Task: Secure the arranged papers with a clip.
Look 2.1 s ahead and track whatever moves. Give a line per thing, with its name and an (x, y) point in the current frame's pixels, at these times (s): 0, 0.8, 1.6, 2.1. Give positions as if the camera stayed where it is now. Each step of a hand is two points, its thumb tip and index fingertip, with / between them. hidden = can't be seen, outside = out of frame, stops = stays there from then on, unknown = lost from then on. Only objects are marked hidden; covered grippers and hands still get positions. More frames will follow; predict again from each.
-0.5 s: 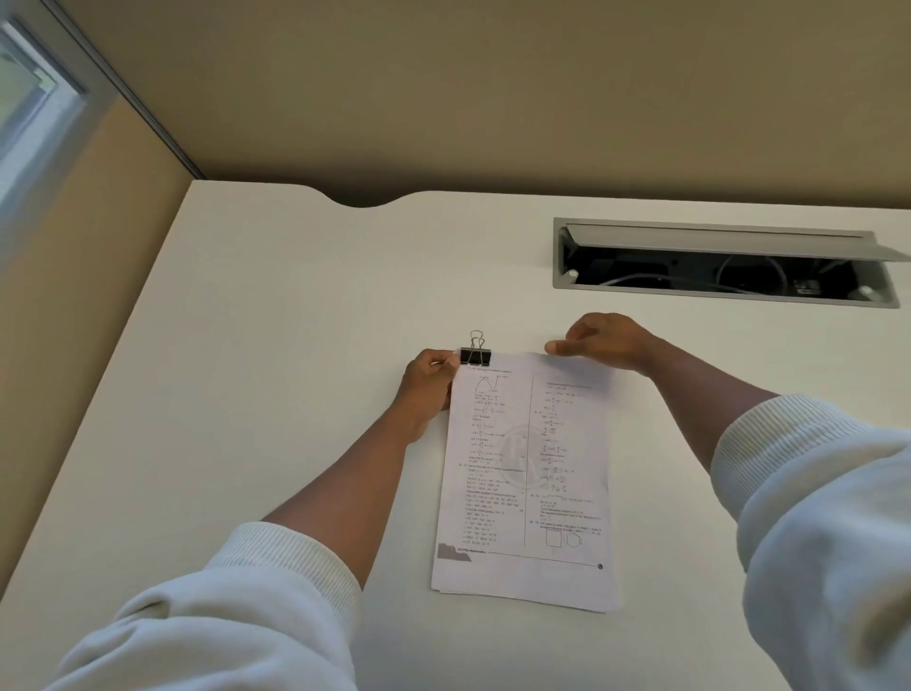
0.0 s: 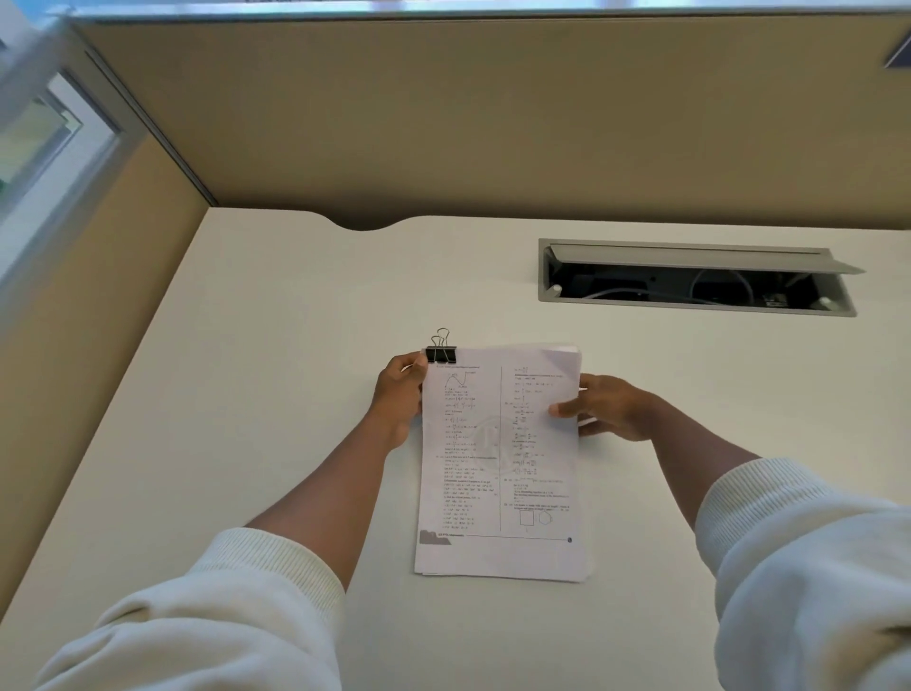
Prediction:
stack of printed papers with black binder clip: (501, 456) (493, 343) (464, 309) (465, 314)
left hand: (425, 357)/(428, 357) (447, 336)/(446, 333) (422, 300)/(407, 287) (420, 312)/(407, 311)
right hand: (550, 417)/(545, 394) (556, 310)/(555, 300) (529, 302)/(525, 284) (528, 319)/(530, 310)

